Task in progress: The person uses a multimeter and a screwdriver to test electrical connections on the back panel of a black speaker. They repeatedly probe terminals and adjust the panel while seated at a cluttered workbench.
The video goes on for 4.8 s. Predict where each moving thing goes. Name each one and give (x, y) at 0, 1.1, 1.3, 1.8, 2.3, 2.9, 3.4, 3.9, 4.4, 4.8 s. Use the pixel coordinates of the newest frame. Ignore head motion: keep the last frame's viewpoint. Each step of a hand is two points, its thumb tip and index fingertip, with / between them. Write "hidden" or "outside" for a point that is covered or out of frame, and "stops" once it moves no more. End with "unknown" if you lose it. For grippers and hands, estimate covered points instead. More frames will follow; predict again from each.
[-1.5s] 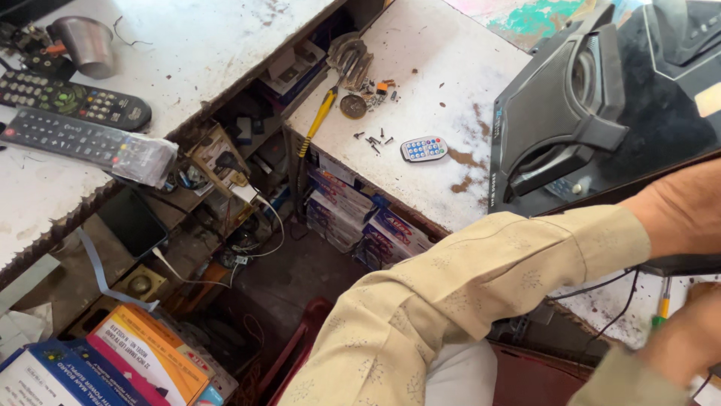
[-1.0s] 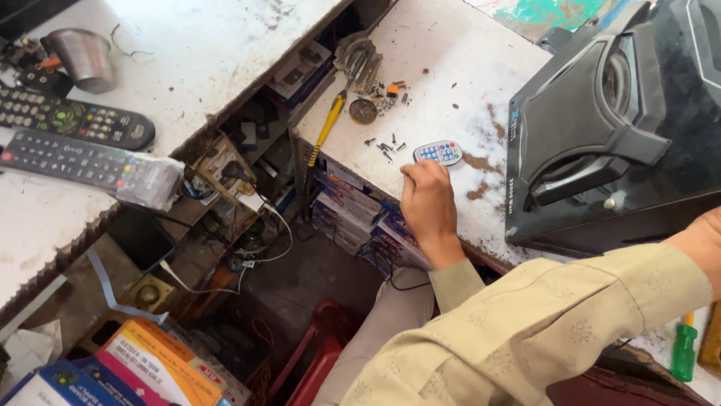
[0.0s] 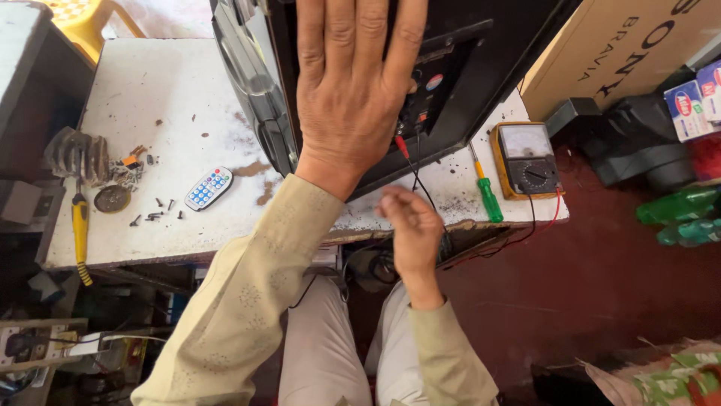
left hand: (382, 46)/outside (388, 46)/outside (387, 45)/outside (395, 52)/outside (384, 41)/outside (383, 45)/outside (384, 40)/outside (387, 43)/outside (400, 84)/outside (407, 85)/outside
right hand: (383, 201)/(381, 191) (386, 162)/(387, 154) (384, 164)/(387, 156) (384, 160)/(385, 162) (381, 163)/(384, 167) (377, 163)/(381, 173) (374, 165)/(379, 169) (375, 159)/(373, 171) (365, 156)/(366, 173) (473, 180)/(482, 181)

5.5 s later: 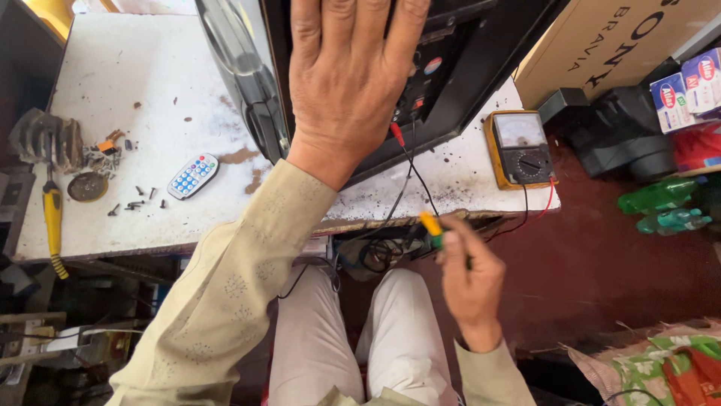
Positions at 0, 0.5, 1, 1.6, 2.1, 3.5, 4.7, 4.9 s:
green and yellow screwdriver: (433, 228) (409, 202) (401, 203) (398, 199) (393, 203) (396, 207) (399, 200) (397, 200)
left hand: (382, 37)/outside (386, 28)/outside (388, 35)/outside (376, 46)/outside (392, 60)/outside (380, 35)/outside (369, 27)/outside (367, 25)/outside
right hand: (455, 233)/(452, 218) (417, 210)/(422, 198) (396, 218)/(410, 201) (397, 219)/(412, 212) (391, 214)/(408, 211) (388, 212)/(391, 213) (397, 207)/(408, 206) (394, 211)/(403, 212)

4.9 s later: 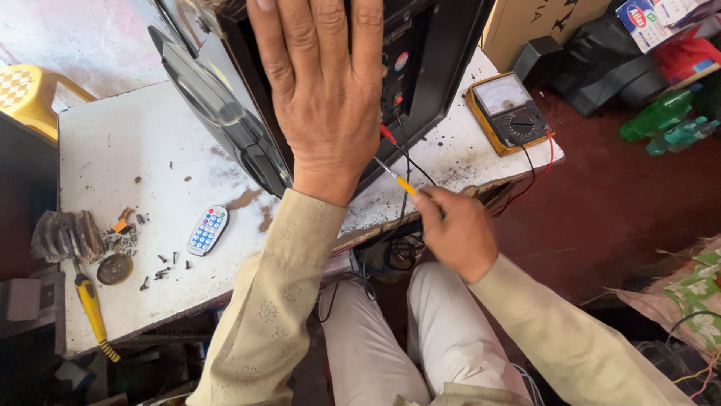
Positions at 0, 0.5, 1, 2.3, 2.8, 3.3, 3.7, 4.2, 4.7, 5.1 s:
green and yellow screwdriver: (413, 193) (417, 188) (408, 194) (423, 200) (443, 167) (455, 194) (499, 205) (464, 228) (485, 232) (517, 224)
small black screw: hidden hidden hidden hidden hidden hidden hidden hidden (429, 193) (460, 198)
left hand: (344, 36)/outside (356, 39)/outside (365, 44)/outside outside unknown
right hand: (415, 204)/(422, 203) (415, 202)/(422, 195) (408, 208)/(411, 197) (426, 192)/(420, 200) (441, 160)/(425, 174) (465, 183)/(445, 201) (506, 207)/(483, 209) (475, 243)/(459, 233) (498, 249)/(484, 221) (535, 243)/(517, 209)

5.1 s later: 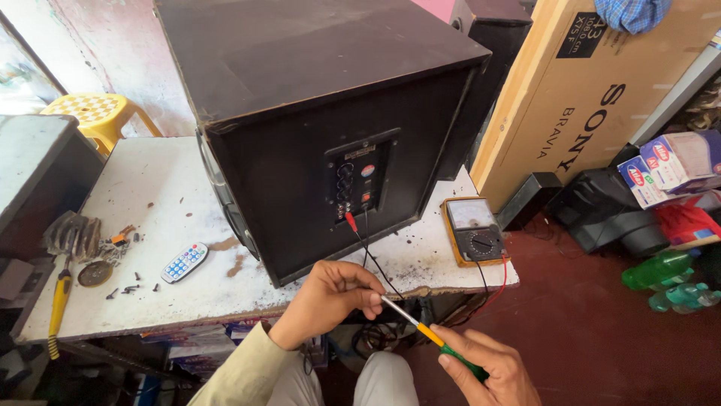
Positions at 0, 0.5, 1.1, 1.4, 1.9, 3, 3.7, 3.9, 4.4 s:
green and yellow screwdriver: (434, 337) (451, 277) (450, 242) (440, 211) (439, 193) (442, 193) (443, 187) (443, 198) (442, 191)
small black screw: (381, 297) (407, 224) (404, 184) (401, 155) (398, 145) stops
left hand: (376, 295)/(381, 291) (401, 224)/(403, 223) (406, 188)/(422, 190) (404, 162)/(421, 159) (401, 151)/(416, 146) (419, 152)/(431, 152) (424, 159)/(432, 162) stops
right hand: (446, 360)/(437, 322) (455, 298)/(460, 274) (456, 265)/(460, 239) (448, 235)/(450, 212) (448, 216)/(443, 195) (442, 206)/(460, 198) (450, 199)/(467, 198) (450, 191)/(455, 212) (451, 199)/(465, 199)

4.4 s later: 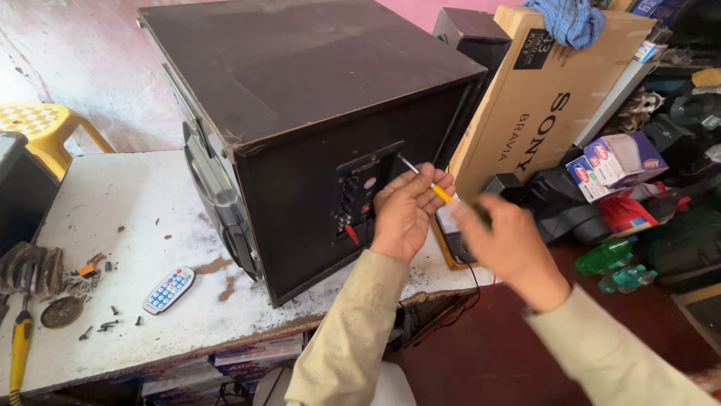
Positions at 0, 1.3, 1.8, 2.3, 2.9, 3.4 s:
left hand: (427, 166)/(432, 168) (413, 168)/(417, 171) (413, 165)/(417, 168) (410, 162)/(411, 166) (413, 177)/(411, 166) (397, 122)/(365, 64)
right hand: (460, 207)/(469, 206) (447, 200)/(445, 218) (452, 207)/(445, 217) (450, 203)/(462, 201) (446, 218)/(459, 201) (439, 210)/(435, 214)

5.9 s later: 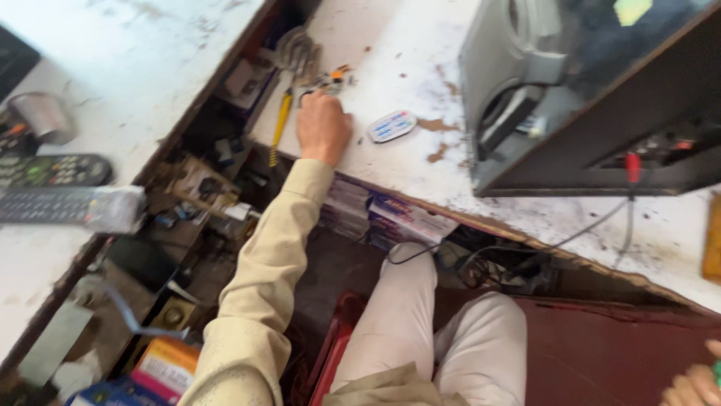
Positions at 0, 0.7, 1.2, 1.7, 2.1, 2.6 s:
green and yellow screwdriver: (717, 372) (597, 307) (619, 316) (669, 279) outside outside
small black screw: hidden (573, 211) (602, 231) (668, 176) outside outside
left hand: (351, 109)/(339, 108) (553, 207)/(566, 205) (593, 220)/(606, 216) (658, 180)/(667, 181) (718, 102)/outside (717, 98)/outside
right hand: outside/(700, 346) (591, 326)/(608, 299) (615, 338)/(628, 310) (659, 302)/(676, 286) outside outside

